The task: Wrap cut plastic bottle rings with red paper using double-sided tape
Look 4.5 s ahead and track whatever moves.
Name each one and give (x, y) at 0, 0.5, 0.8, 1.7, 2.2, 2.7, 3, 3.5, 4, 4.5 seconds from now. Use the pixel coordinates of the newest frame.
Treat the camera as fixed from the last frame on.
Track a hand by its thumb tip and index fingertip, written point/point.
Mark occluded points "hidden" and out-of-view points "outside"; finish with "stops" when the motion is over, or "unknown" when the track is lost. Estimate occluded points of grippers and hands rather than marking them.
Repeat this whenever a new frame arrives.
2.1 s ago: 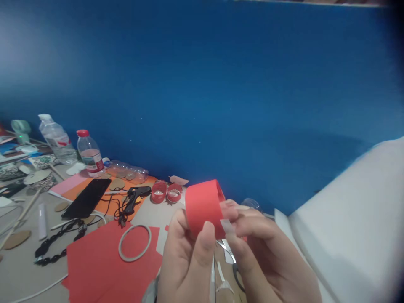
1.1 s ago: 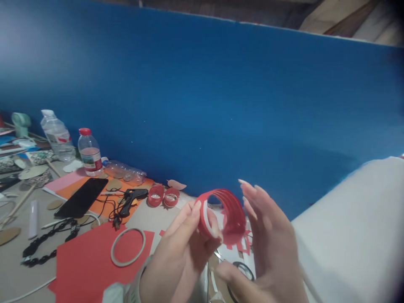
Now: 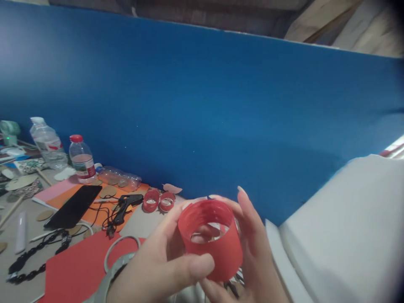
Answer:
plastic bottle ring wrapped in red paper: (210, 238) (203, 253) (196, 239) (194, 246) (197, 242) (195, 244) (197, 243) (196, 238) (193, 235) (193, 242)
left hand: (222, 245)/(218, 201) (173, 225)/(201, 220) (176, 216)/(200, 211) (169, 209)/(210, 216) (163, 213)/(202, 212) (172, 212)/(211, 210) (175, 212)/(213, 208) (178, 209)/(206, 198) (174, 206)/(204, 195) (170, 210)/(209, 203)
right hand: (201, 256)/(241, 194) (232, 293)/(232, 237) (205, 268)/(217, 240) (265, 289)/(214, 206) (245, 277)/(211, 206) (250, 259)/(203, 202) (245, 274)/(207, 205) (240, 276)/(210, 205) (246, 288)/(207, 204) (260, 275)/(216, 203)

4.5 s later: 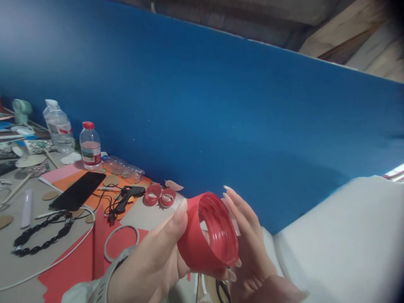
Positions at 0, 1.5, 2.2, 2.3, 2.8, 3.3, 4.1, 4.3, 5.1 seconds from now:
plastic bottle ring wrapped in red paper: (208, 232) (212, 250) (208, 251) (206, 250) (204, 245) (199, 233) (197, 228) (195, 225) (198, 230)
short strip of white double-sided tape: (235, 226) (242, 254) hidden hidden hidden (219, 225) stops
left hand: (189, 200)/(225, 199) (202, 215)/(238, 223) (221, 235)/(229, 241) (220, 238)/(225, 241) (218, 227)/(235, 248) (196, 209)/(214, 220) (195, 203)/(215, 216) (190, 198)/(211, 213) (194, 205)/(215, 215)
right hand: (270, 268)/(229, 200) (235, 220)/(231, 239) (225, 231)/(221, 245) (222, 232)/(219, 243) (221, 228)/(222, 245) (225, 220)/(222, 240) (219, 219)/(214, 225) (220, 217)/(213, 217) (221, 217)/(215, 225)

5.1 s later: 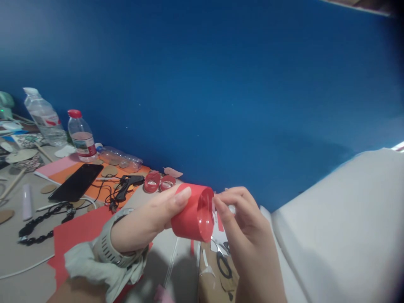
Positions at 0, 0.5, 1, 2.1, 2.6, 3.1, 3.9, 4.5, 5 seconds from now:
plastic bottle ring wrapped in red paper: (193, 212) (192, 210) (193, 210) (192, 208) (190, 209) (189, 209) (188, 205) (192, 208) (193, 217)
left hand: (188, 187)/(211, 196) (191, 185)/(211, 194) (191, 184)/(211, 193) (186, 181)/(209, 191) (183, 182)/(208, 192) (185, 183)/(203, 201) (189, 182)/(203, 200) (194, 187)/(201, 203) (199, 198)/(219, 192)
right hand: (219, 198)/(212, 206) (217, 198)/(210, 205) (217, 197)/(210, 206) (215, 196)/(208, 206) (213, 196)/(208, 206) (212, 196)/(208, 207) (210, 195)/(203, 204) (209, 194)/(209, 206) (213, 199)/(218, 223)

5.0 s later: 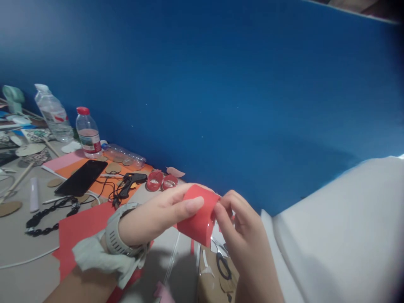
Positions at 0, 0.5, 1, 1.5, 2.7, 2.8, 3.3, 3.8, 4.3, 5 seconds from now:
left hand: (206, 196)/(225, 192) (188, 179)/(217, 191) (205, 200)/(223, 186) (217, 227)/(222, 187) (203, 189)/(208, 189) (209, 196)/(209, 192) (214, 195)/(215, 191) (204, 189)/(211, 194) (203, 186)/(213, 187) (199, 183)/(216, 186)
right hand: (217, 199)/(223, 222) (217, 201)/(211, 224) (213, 198)/(213, 218) (214, 205)/(218, 226) (216, 205)/(210, 227) (213, 205)/(212, 226) (213, 205)/(213, 224) (214, 204)/(209, 222) (212, 202)/(199, 207) (211, 204)/(208, 222)

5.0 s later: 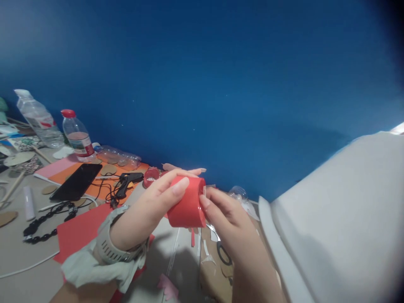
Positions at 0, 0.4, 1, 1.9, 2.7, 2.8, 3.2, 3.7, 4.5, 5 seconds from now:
plastic bottle ring wrapped in red paper: (187, 201) (187, 201) (187, 203) (187, 201) (189, 201) (184, 196) (190, 209) (194, 208) (192, 205) (188, 204)
left hand: (184, 175)/(203, 177) (188, 173)/(205, 174) (189, 171)/(208, 178) (183, 168)/(204, 189) (187, 172)/(204, 179) (177, 169)/(199, 172) (193, 211)/(209, 177) (196, 222)/(210, 179) (193, 192)/(206, 179) (186, 184)/(202, 177)
right hand: (201, 195)/(199, 213) (203, 192)/(198, 211) (204, 193)/(195, 209) (207, 191)/(190, 188) (207, 188)/(190, 187) (210, 188)/(192, 187) (203, 193)/(188, 186) (209, 195)/(196, 180) (203, 196)/(207, 210) (204, 193)/(207, 212)

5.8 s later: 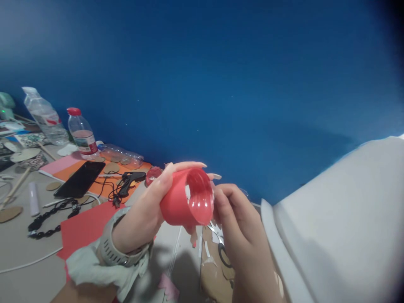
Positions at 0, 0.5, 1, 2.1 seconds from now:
plastic bottle ring wrapped in red paper: (187, 197) (189, 194) (203, 206) (206, 209)
left hand: (170, 160)/(206, 166) (174, 164)/(201, 167) (207, 195)/(219, 177) (205, 199)/(221, 180)
right hand: (219, 191)/(210, 207) (221, 186)/(218, 175) (219, 194)/(217, 207) (222, 196)/(226, 213)

